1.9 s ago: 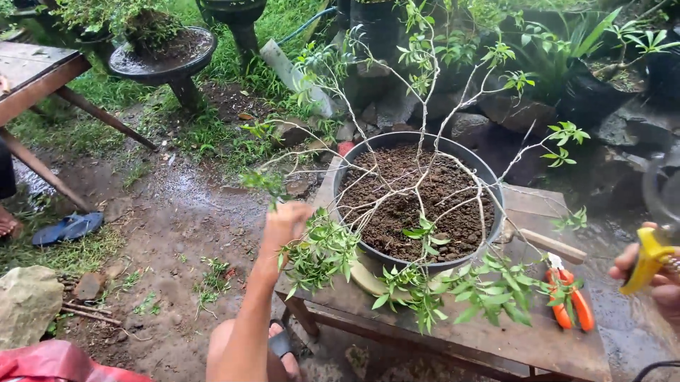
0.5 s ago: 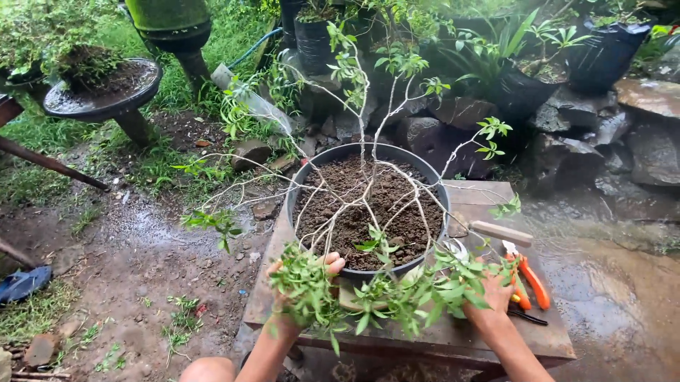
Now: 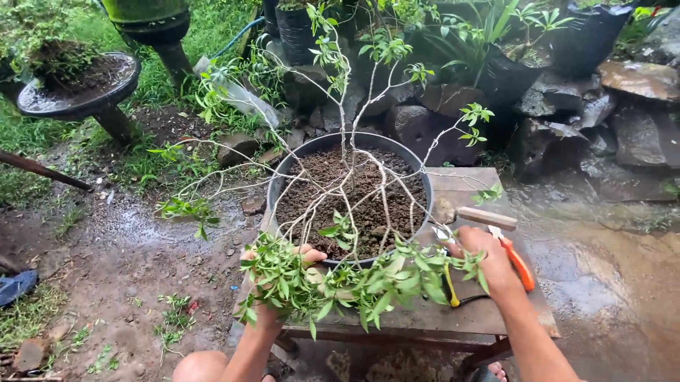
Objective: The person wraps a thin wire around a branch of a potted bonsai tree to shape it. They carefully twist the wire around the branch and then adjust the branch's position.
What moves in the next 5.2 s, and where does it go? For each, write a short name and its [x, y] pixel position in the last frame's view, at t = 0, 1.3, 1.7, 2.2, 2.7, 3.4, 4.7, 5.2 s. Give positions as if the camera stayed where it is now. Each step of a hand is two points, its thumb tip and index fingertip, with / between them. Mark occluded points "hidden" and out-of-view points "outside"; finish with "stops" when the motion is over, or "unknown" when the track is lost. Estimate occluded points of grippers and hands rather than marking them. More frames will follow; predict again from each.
yellow-handled pruning shears: [446, 260] [439, 272] stops
left hand: [270, 275]/[317, 253] [326, 302]/[299, 274] [346, 347]/[355, 327] [385, 323]/[390, 315] [388, 268]/[383, 253] [326, 267]/[332, 267] stops
right hand: [457, 238]/[457, 236] [435, 256]/[420, 252] [436, 253]/[423, 241] [446, 261]/[424, 241] [425, 245]/[419, 236] [431, 243]/[434, 247] [428, 245]/[434, 246] [430, 224]/[426, 222]

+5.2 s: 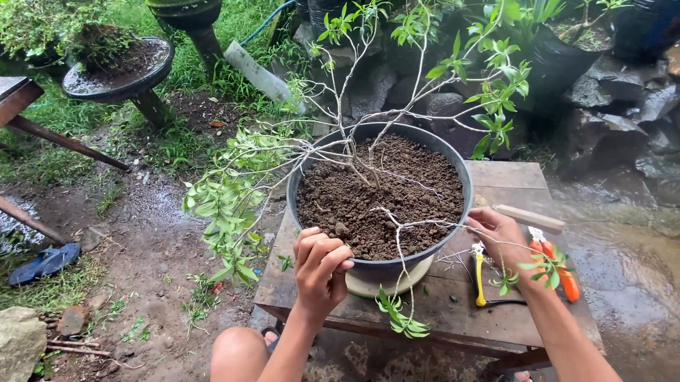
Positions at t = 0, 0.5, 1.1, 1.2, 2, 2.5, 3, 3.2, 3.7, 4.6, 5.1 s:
thin silver wire: hidden hidden [406, 183] [399, 179] [383, 200] [378, 216] [383, 212] [384, 213] [368, 209] [374, 208] [376, 222]
left hand: [346, 259]/[351, 257] [343, 259]/[353, 254] [393, 197]/[391, 173] [381, 192]/[383, 173] [360, 195]/[373, 181] [355, 199]/[370, 209] [376, 215]/[378, 199] [375, 213]/[373, 206] [359, 204]/[352, 209] [358, 201]/[371, 197] [359, 217]/[364, 215]
right hand: [462, 221]/[458, 217] [539, 170]/[540, 162] [435, 206]/[415, 185] [430, 207]/[408, 189] [407, 215]/[388, 210] [400, 224]/[384, 214] [401, 216]/[390, 208] [403, 217]/[389, 206] [377, 231]/[377, 213] [400, 219]/[390, 207] [387, 219]/[377, 208]

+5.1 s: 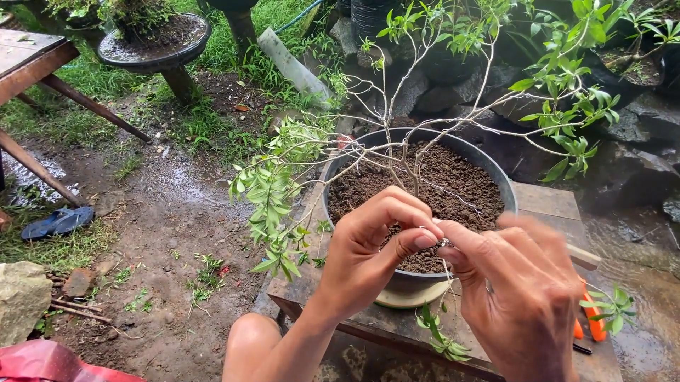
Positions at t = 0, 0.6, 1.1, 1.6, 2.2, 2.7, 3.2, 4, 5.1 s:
thin silver wire: [442, 241] [443, 254] [448, 254] [454, 244] [449, 241] [441, 236] [444, 240] [448, 242] [442, 231]
left hand: [430, 234]/[433, 232] [438, 237]/[438, 245] [436, 252]/[443, 262] [453, 249]/[485, 240] [430, 233]/[447, 247] [426, 227]/[444, 228] [429, 236]/[437, 246] [440, 230]/[444, 262] [437, 235]/[436, 228]
right hand: [449, 238]/[442, 225] [450, 264]/[441, 248] [464, 273]/[442, 277] [469, 271]/[453, 249] [438, 269]/[430, 252] [450, 261]/[438, 256] [447, 267]/[435, 257] [453, 267]/[438, 267] [448, 248]/[434, 221]

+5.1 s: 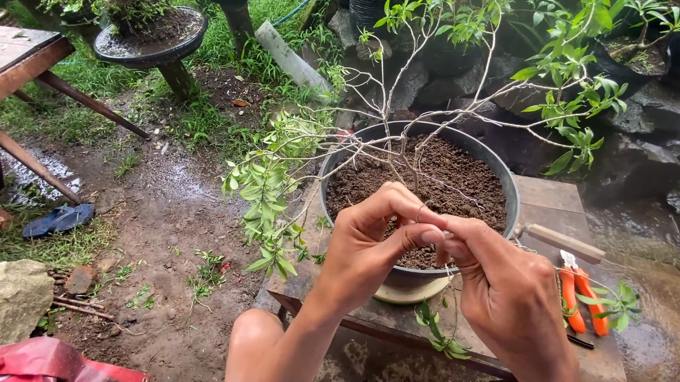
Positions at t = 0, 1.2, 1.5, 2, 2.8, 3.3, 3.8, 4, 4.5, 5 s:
thin silver wire: [441, 228] [425, 221] [431, 248] [432, 226] [437, 245] [427, 252] [452, 256] [455, 257] [423, 240] [419, 261]
left hand: [435, 232]/[434, 225] [424, 230]/[411, 235] [410, 235]/[413, 247] [423, 225]/[419, 228] [431, 235]/[426, 248] [409, 222]/[408, 233] [468, 257]/[450, 255] [469, 257]/[456, 254] [436, 240]/[424, 236] [431, 246]/[433, 253]
right hand: [447, 245]/[432, 218] [453, 251]/[426, 233] [460, 272]/[412, 236] [434, 258]/[422, 247] [443, 247]/[421, 257] [447, 259]/[441, 285] [486, 242]/[462, 247] [487, 233]/[461, 242] [465, 248]/[441, 258] [460, 263]/[450, 292]

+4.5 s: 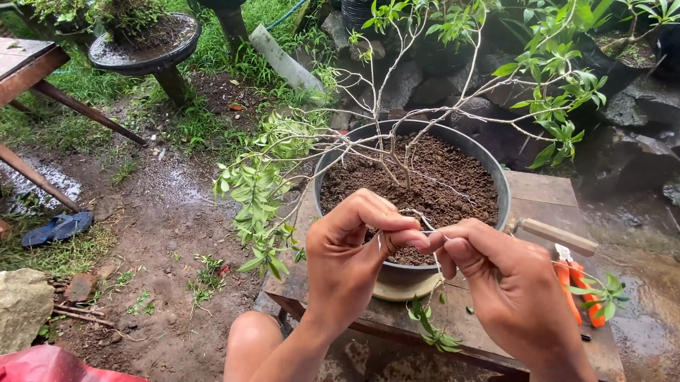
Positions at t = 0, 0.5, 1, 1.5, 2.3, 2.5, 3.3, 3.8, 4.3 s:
thin silver wire: [409, 235] [406, 256] [447, 255] [398, 249] [373, 252] [384, 234] [412, 257] [403, 271] [414, 238]
left hand: [420, 234]/[408, 230] [415, 240]/[417, 246] [440, 282]/[448, 279] [410, 251]/[411, 252] [396, 257]/[398, 258] [422, 267]/[416, 245] [425, 240]/[423, 240] [407, 272]/[408, 275] [385, 227]/[399, 231]
right hand: [452, 241]/[429, 253] [448, 257]/[439, 285] [444, 251]/[428, 256] [430, 253]/[408, 253] [419, 288]/[384, 269] [424, 276]/[398, 284] [436, 268]/[413, 265] [447, 259]/[417, 254] [453, 257]/[420, 261]

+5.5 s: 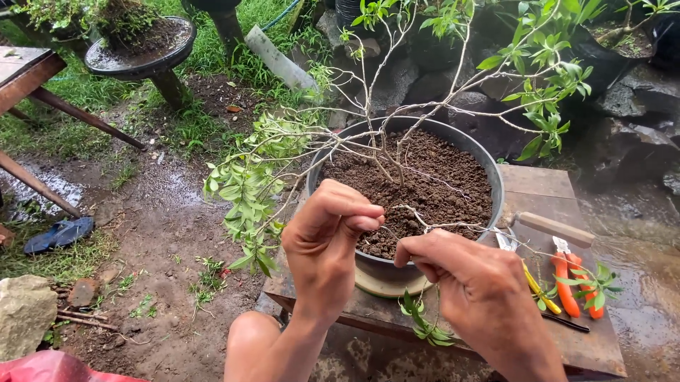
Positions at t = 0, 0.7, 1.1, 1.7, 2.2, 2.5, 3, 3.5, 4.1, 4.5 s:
thin silver wire: [389, 232] [373, 230] [404, 212] [381, 206] [381, 210] [407, 224] [405, 217] [386, 212] [384, 252] [360, 217]
left hand: [374, 211]/[378, 215] [380, 228]/[375, 235] [414, 225]/[410, 208] [413, 224]/[410, 220] [409, 228]/[405, 224] [404, 223]/[395, 224] [399, 221]/[397, 221] [382, 219]/[385, 220] [377, 227]/[380, 233] [382, 226]/[385, 229]
right hand: [422, 260]/[400, 253] [429, 269]/[393, 258] [437, 244]/[416, 232] [438, 241]/[418, 228] [441, 233]/[410, 226] [424, 240]/[402, 231] [417, 246]/[406, 229] [408, 258]/[388, 252] [408, 267]/[388, 272] [420, 263]/[400, 261]

